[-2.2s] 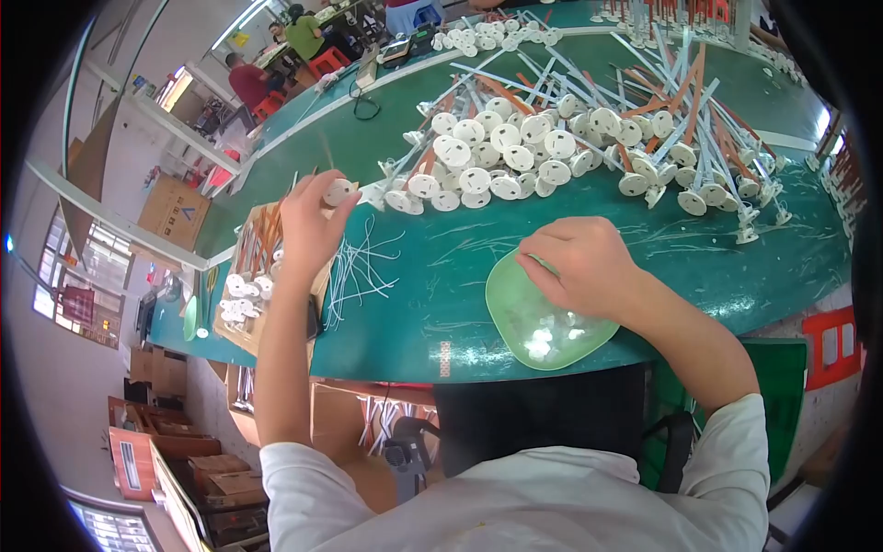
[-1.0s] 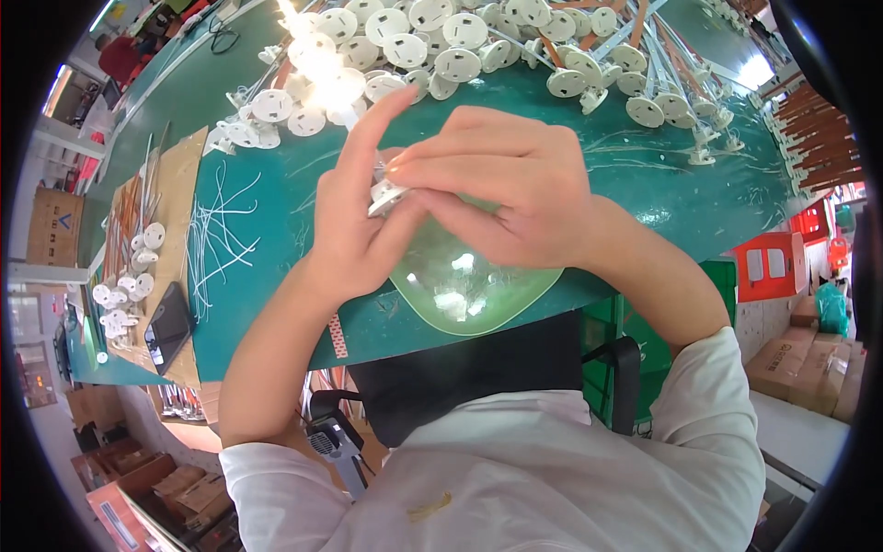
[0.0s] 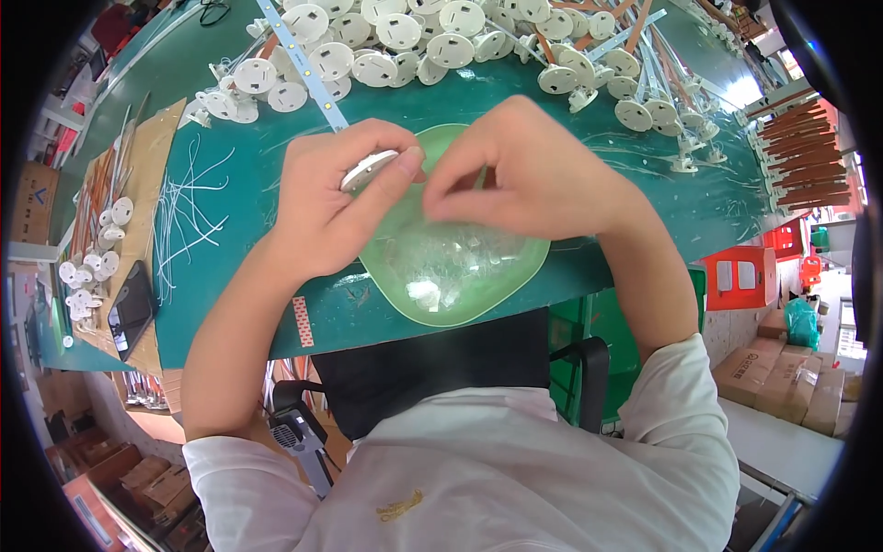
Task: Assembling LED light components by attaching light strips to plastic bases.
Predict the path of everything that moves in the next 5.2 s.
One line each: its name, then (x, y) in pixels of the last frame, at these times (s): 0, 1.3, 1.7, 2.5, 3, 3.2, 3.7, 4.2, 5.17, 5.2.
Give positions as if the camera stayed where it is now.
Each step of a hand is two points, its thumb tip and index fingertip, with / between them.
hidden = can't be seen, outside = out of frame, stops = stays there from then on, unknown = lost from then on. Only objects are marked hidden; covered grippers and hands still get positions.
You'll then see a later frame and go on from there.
LED strip with round white base: (342, 131) (286, 99) (289, 124) (290, 115) (86, 205) hidden hidden hidden hidden hidden
LED strip with round white base: hidden hidden hidden hidden hidden hidden (221, 92) (136, 151) (379, 85) (378, 83)
left hand: (414, 161)/(419, 157) (368, 134)/(386, 155) (286, 113)/(387, 101) (368, 144)/(391, 107) (110, 215)/(109, 213) (118, 243)/(117, 235) (217, 121)/(215, 104) (115, 189)/(116, 171) (380, 154)/(395, 102) (380, 156)/(393, 104)
right hand: (456, 215)/(448, 208) (430, 134)/(433, 123) (405, 161)/(399, 149) (389, 187)/(381, 162) (402, 166)/(411, 145) (419, 144)/(430, 131) (422, 148)/(432, 142) (415, 158)/(424, 152) (424, 143)/(403, 117) (423, 142)/(405, 117)

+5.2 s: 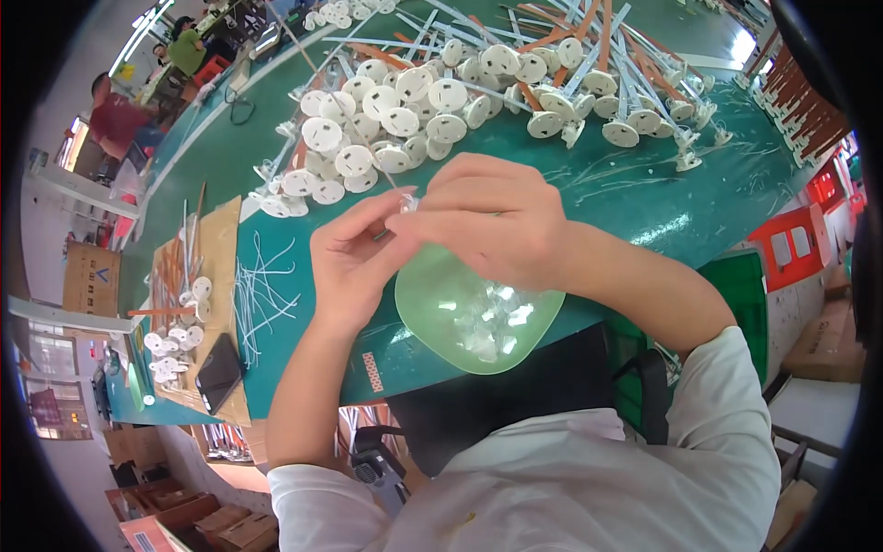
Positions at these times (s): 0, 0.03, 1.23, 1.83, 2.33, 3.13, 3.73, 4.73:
LED strip with round white base: (392, 182) (391, 179) (377, 196) (366, 183) (355, 184) (377, 214) (343, 230) (340, 226)
left hand: (407, 237)/(408, 192) (408, 237)/(408, 193) (402, 253)/(409, 185) (390, 227)/(380, 166) (382, 225)/(375, 166) (428, 233)/(407, 168) (382, 251)/(372, 185) (364, 237)/(364, 183)
right hand: (434, 225)/(407, 216) (433, 225)/(408, 216) (435, 226)/(425, 222) (494, 284)/(483, 274) (466, 261)/(458, 253) (449, 214)/(440, 202) (431, 240)/(408, 231) (423, 237)/(414, 224)

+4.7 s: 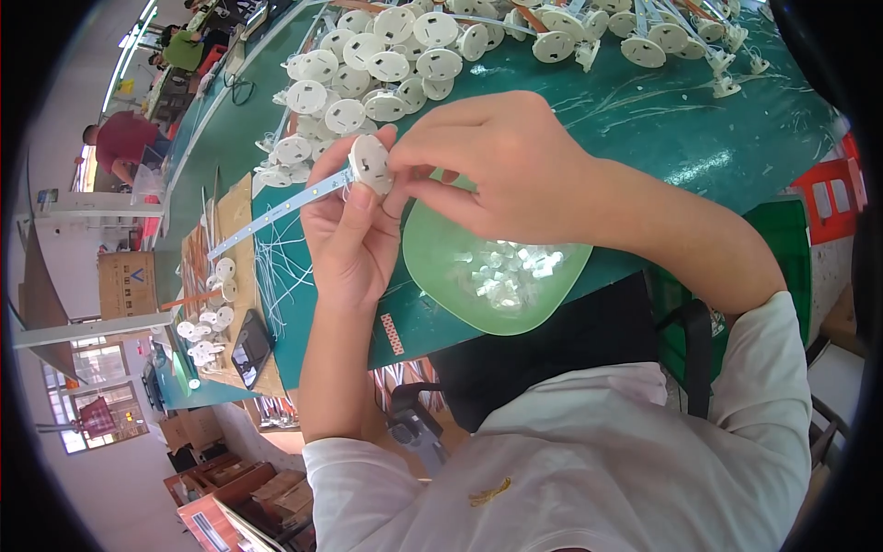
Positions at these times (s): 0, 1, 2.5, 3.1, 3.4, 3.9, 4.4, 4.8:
LED strip with round white base: (331, 185) (324, 190) (337, 200) (326, 202) (338, 187) (203, 205) (192, 280) hidden
left hand: (357, 192)/(354, 134) (345, 205)/(339, 137) (371, 221)/(356, 144) (375, 211)/(350, 150) (376, 196)/(357, 136) (230, 193)/(237, 191) (227, 288)/(211, 282) (265, 147)/(253, 127)
right hand: (426, 183)/(410, 170) (424, 178)/(412, 163) (425, 199)/(417, 195) (412, 195)/(406, 192) (421, 179)/(412, 178) (440, 127)/(425, 100) (437, 151)/(436, 136) (442, 161)/(440, 146)

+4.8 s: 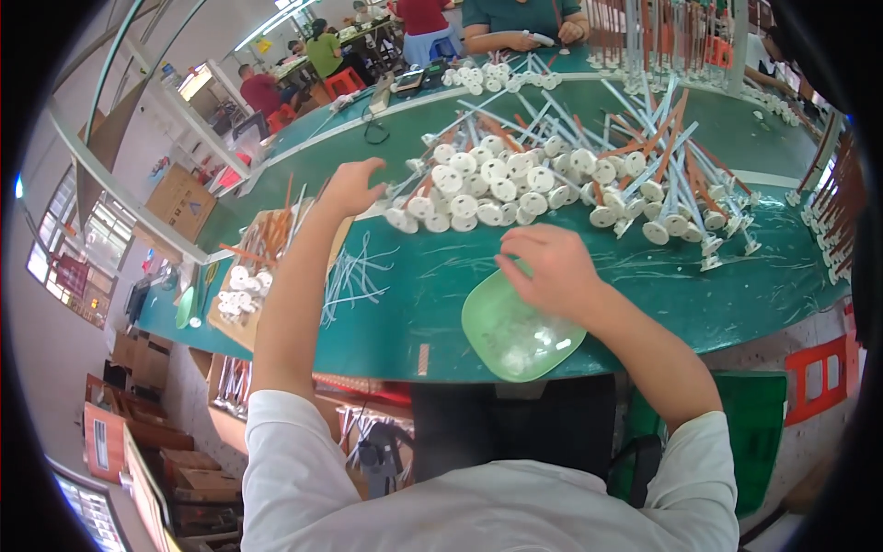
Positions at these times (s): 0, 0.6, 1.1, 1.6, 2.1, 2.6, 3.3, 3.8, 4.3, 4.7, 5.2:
LED strip with round white base: hidden (367, 172) (313, 219) (477, 238) (469, 245) (446, 220) (464, 239) (444, 244) (443, 256) (438, 260) (436, 260)
left hand: (383, 192)/(381, 171) (349, 187)/(353, 173) (316, 246)/(328, 231) (467, 269)/(495, 241) (466, 278)/(496, 250) (458, 251)/(471, 221) (481, 269)/(486, 234) (467, 264)/(467, 217) (458, 274)/(461, 224) (453, 279)/(457, 228) (454, 278)/(456, 230)
right hand: (510, 265)/(513, 255) (504, 271)/(507, 265) (498, 275)/(496, 261) (504, 272)/(498, 256) (501, 278)/(490, 264) (516, 278)/(513, 259) (528, 300)/(526, 293) (508, 281)/(502, 276) (496, 272)/(493, 263) stops

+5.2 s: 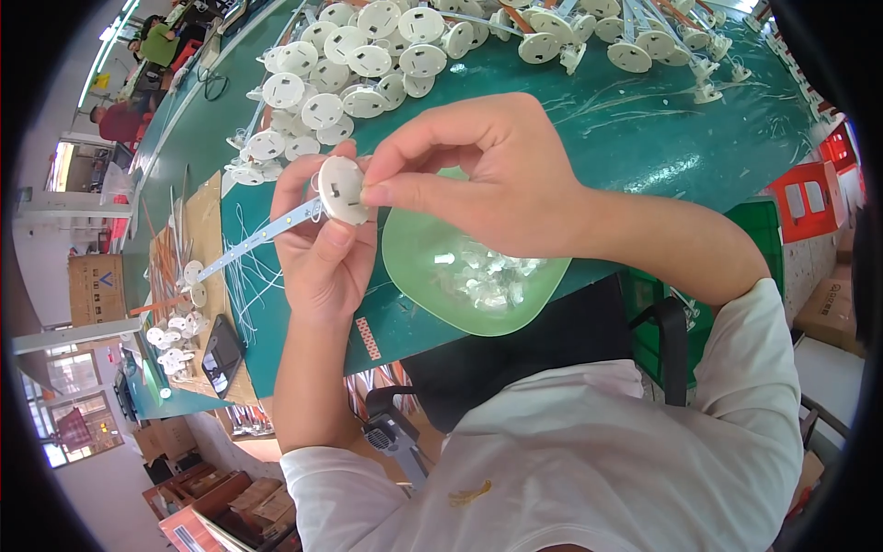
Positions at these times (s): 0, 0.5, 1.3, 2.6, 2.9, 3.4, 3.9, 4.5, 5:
LED strip with round white base: (301, 215) (296, 221) (309, 228) (152, 296) hidden hidden hidden hidden hidden
LED strip with round white base: hidden hidden hidden hidden hidden (190, 241) (344, 137) (348, 159) (287, 158)
left hand: (339, 231)/(315, 151) (334, 241)/(310, 157) (359, 260)/(315, 174) (175, 290)/(159, 292) (208, 243)/(187, 223) (198, 271)/(184, 255) (361, 206)/(367, 125) (355, 214)/(382, 149) (332, 167)/(316, 145)
right hand: (392, 196)/(381, 182) (390, 197)/(383, 184) (410, 220)/(400, 211) (409, 149)/(399, 132) (414, 174)/(408, 158) (414, 186)/(406, 175) (413, 191)/(379, 162) (414, 184)/(388, 170) (453, 157)/(424, 119)

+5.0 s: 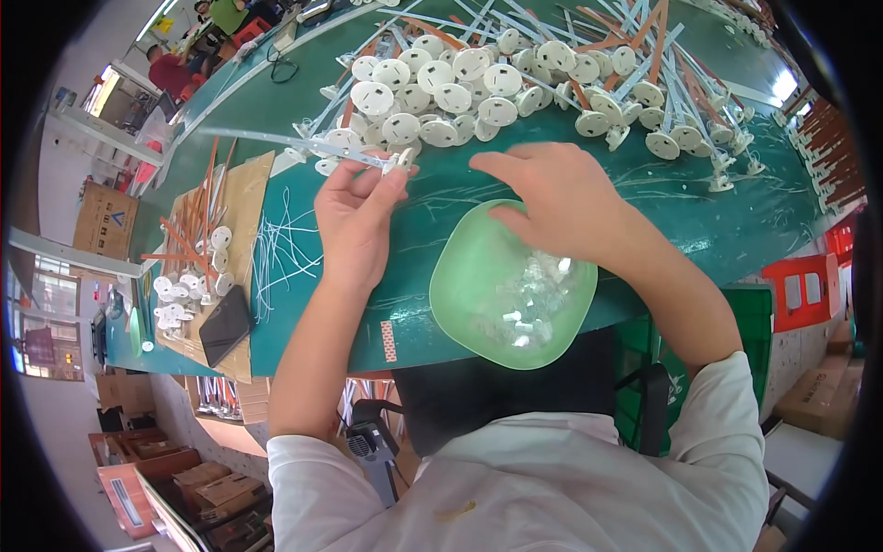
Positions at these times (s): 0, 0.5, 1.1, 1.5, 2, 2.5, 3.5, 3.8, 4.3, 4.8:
LED strip with round white base: (362, 157) (369, 166) (371, 170) (372, 172) (372, 173) (379, 180) (390, 193) (386, 190) (390, 196) (390, 203)
green plastic bowl: (512, 284) (480, 241) stops
left hand: (400, 178)/(388, 154) (417, 190)/(395, 157) (421, 198)/(398, 159) (411, 205)/(399, 157) (407, 208)/(396, 157) (401, 219)/(398, 163) (435, 226)/(407, 176) (420, 208)/(407, 177) (423, 223)/(404, 185) (431, 235)/(403, 189)
right hand: (503, 198)/(488, 159) (497, 198)/(483, 166) (478, 232)/(477, 222) (480, 233)/(480, 221) (475, 226)/(473, 218) (460, 212)/(453, 198) (471, 228)/(465, 212) (471, 219)/(460, 207) (478, 232)/(461, 209) (471, 233)/(459, 206)

